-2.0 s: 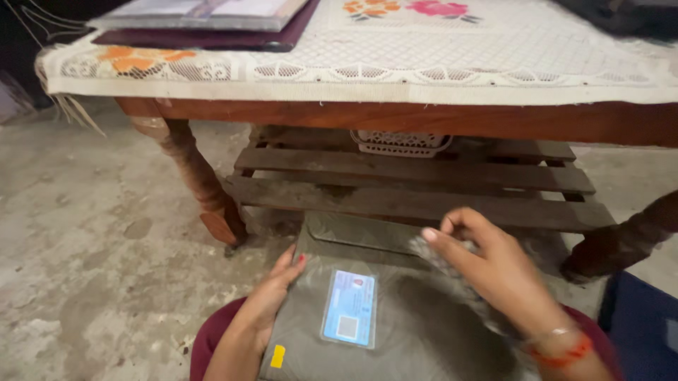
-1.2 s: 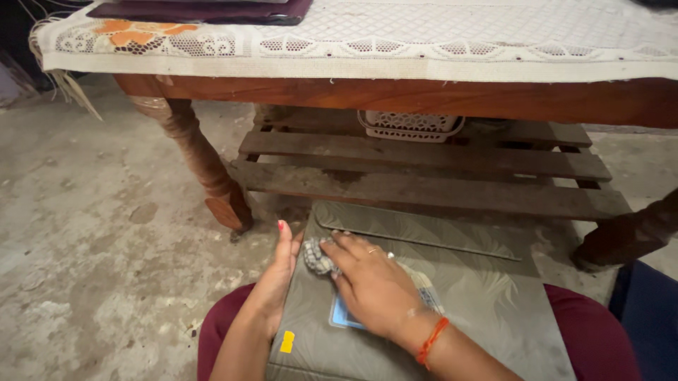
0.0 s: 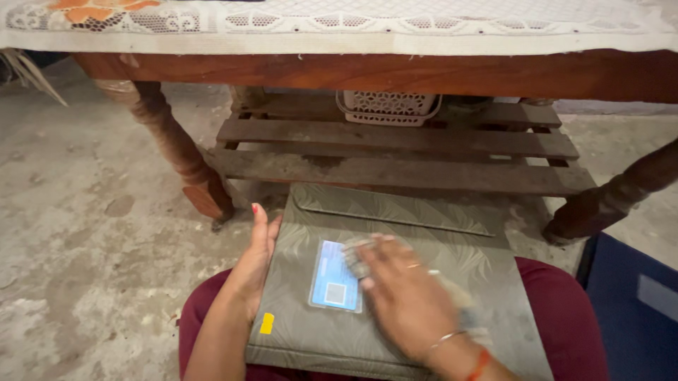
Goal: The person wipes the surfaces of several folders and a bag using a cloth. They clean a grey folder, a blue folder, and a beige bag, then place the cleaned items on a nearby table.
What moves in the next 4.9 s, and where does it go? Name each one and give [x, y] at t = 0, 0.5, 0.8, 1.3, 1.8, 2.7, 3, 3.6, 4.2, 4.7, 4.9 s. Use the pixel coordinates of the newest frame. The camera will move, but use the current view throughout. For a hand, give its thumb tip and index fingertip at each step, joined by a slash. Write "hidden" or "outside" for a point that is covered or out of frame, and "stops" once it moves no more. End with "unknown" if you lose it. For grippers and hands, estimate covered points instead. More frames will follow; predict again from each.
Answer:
checkered cleaning cloth: [403, 284] [371, 343] [341, 333] [336, 298] [339, 216] [447, 234] [383, 268] [475, 262] [337, 300] [393, 278] [440, 274]
left hand: [254, 206]/[290, 218] [245, 210]/[300, 215] [230, 213]/[301, 214] [228, 214]/[293, 219] [241, 210]/[297, 216] [239, 208]/[297, 218] [241, 211]/[297, 221] [246, 206]/[294, 218] [261, 213]/[297, 220] [287, 220]/[313, 223] [291, 222]/[304, 216]
right hand: [367, 284]/[362, 248] outside/[305, 378] [317, 366]/[281, 347] [313, 321]/[275, 298] [313, 202]/[307, 178] [427, 216]/[428, 194] [353, 274]/[347, 238] [461, 266]/[445, 225] [331, 316]/[300, 293] [386, 292]/[360, 270] [433, 281]/[409, 258]

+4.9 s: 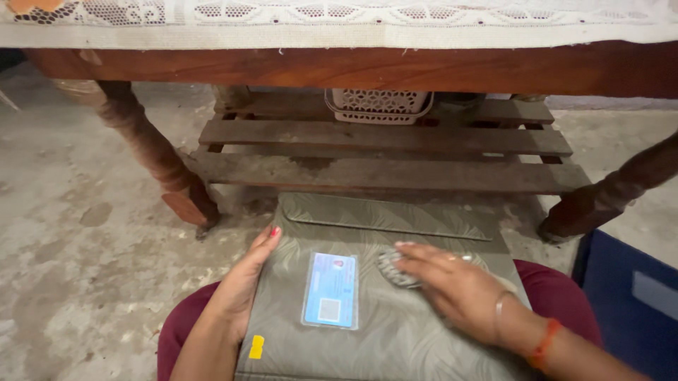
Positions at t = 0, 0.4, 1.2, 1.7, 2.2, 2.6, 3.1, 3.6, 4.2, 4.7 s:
grey-green patterned folder: [390, 290] [391, 291] [389, 300] [378, 272] [388, 54] outside outside outside outside outside
checkered cleaning cloth: [434, 280] [415, 265] [470, 359] [453, 266] [391, 120] [366, 62] [347, 19] outside outside outside
left hand: [277, 231]/[292, 223] [275, 234]/[293, 225] [255, 236]/[281, 232] [220, 210]/[252, 206] [159, 187]/[192, 142] unknown
right hand: [427, 288]/[401, 265] [410, 268]/[390, 239] [410, 371]/[385, 336] [488, 361]/[492, 272] [674, 13]/outside outside outside outside outside outside

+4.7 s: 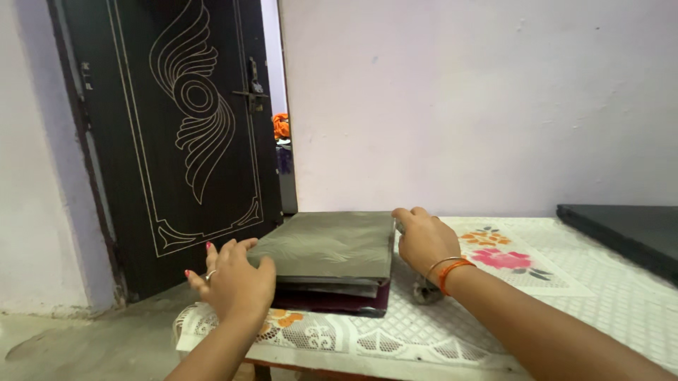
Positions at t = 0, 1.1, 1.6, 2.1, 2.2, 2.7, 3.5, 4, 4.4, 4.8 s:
grey-green patterned folder: [326, 246] hidden hidden hidden hidden hidden hidden [454, 278] [454, 278] hidden
checkered cleaning cloth: [424, 286] hidden hidden hidden hidden hidden hidden hidden outside outside

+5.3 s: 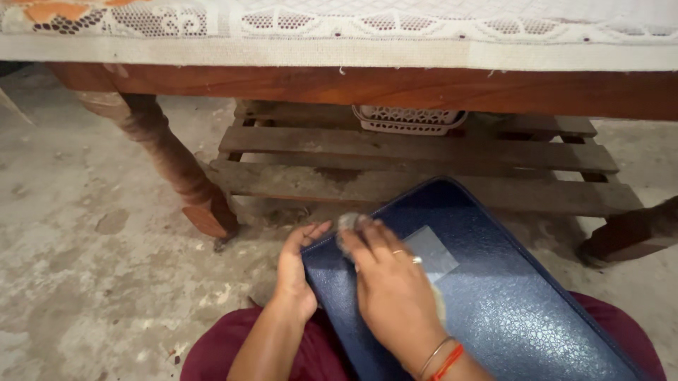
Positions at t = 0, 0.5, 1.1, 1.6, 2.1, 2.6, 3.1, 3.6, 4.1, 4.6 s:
checkered cleaning cloth: [387, 265] [364, 275] [420, 263] [414, 266] [444, 258] [394, 329] [391, 309] outside [506, 308] outside
blue document folder: [466, 312] [464, 308] [461, 314] [466, 318] [471, 325] [469, 333] [472, 335] [476, 355] [456, 360] [462, 351]
left hand: [307, 225]/[331, 221] [282, 221]/[331, 226] [286, 219]/[333, 228] [329, 229]/[340, 237] [333, 237]/[336, 228] [333, 240]/[336, 233] [331, 243]/[335, 236] [331, 238]/[340, 243] [329, 243]/[336, 245] [328, 241]/[337, 247]
right hand: [359, 266]/[348, 230] [350, 268]/[342, 236] [403, 235]/[403, 202] [399, 239]/[394, 208] [419, 237]/[415, 208] [386, 360]/[355, 332] [379, 333]/[351, 307] outside [479, 311]/[459, 273] outside

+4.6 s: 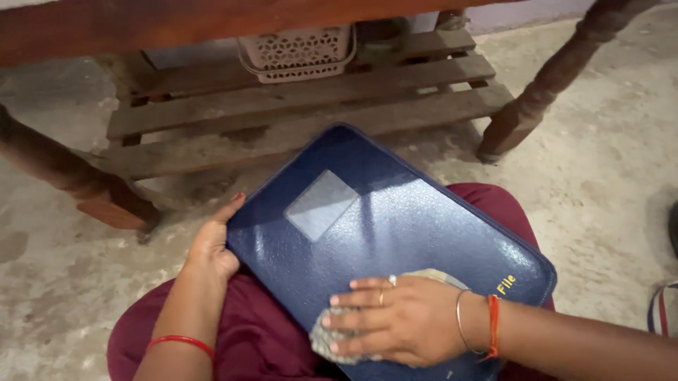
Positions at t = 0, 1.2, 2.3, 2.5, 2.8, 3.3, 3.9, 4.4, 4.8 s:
checkered cleaning cloth: [376, 323] [465, 351] [379, 273] [366, 249] [396, 195] [306, 224] [329, 197] [269, 227] [330, 187]
blue document folder: [383, 259] [376, 264] [380, 261] [384, 259] [380, 264] [386, 253] [379, 247] stops
left hand: [241, 197]/[254, 202] [235, 198]/[247, 202] [237, 198]/[249, 203] [237, 199]/[250, 204] [240, 201]/[249, 203] [241, 204]/[244, 201] [245, 202]/[247, 198] [227, 210]/[242, 207] [233, 209]/[243, 200]
right hand: [374, 357]/[337, 351] outside [359, 295]/[335, 255] [348, 263]/[327, 224] [376, 186]/[369, 158] [287, 240]/[279, 206] [307, 188]/[294, 164] [253, 236]/[232, 208] [311, 178]/[297, 152]

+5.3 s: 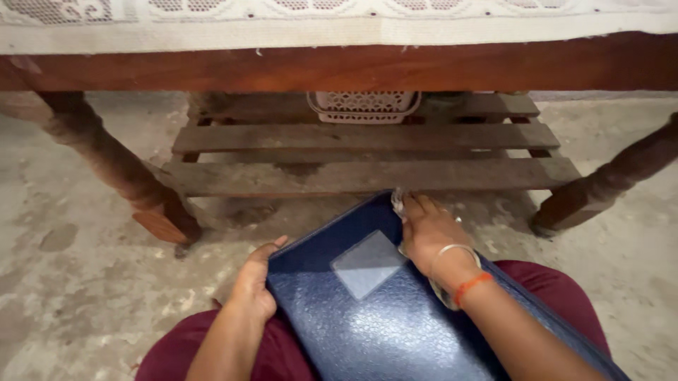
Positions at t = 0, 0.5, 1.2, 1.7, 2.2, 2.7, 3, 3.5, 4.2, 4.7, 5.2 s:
checkered cleaning cloth: [424, 249] [490, 287] [452, 253] [452, 240] [383, 248] [337, 262] [440, 236] [434, 242] [435, 258] [535, 259] outside
blue document folder: [415, 317] [422, 316] [415, 318] [411, 303] [443, 298] [442, 318] [443, 342] [443, 345] [443, 343] [437, 343] [471, 295]
left hand: [276, 243]/[289, 238] [277, 242]/[288, 233] [276, 241]/[285, 239] [266, 234]/[280, 241] [267, 245]/[291, 247] [278, 253]/[284, 260] [278, 252]/[290, 273] [281, 251]/[293, 273] [278, 255]/[294, 264] [275, 252]/[288, 258] [195, 181]/[245, 216]
right hand: [407, 221]/[406, 192] [483, 283]/[486, 244] [422, 213]/[439, 209] [427, 205]/[455, 207] [341, 249]/[350, 216] [316, 253]/[340, 243] [429, 211]/[433, 186] [427, 226]/[433, 215] [427, 235]/[436, 221] [531, 217]/[544, 217] outside

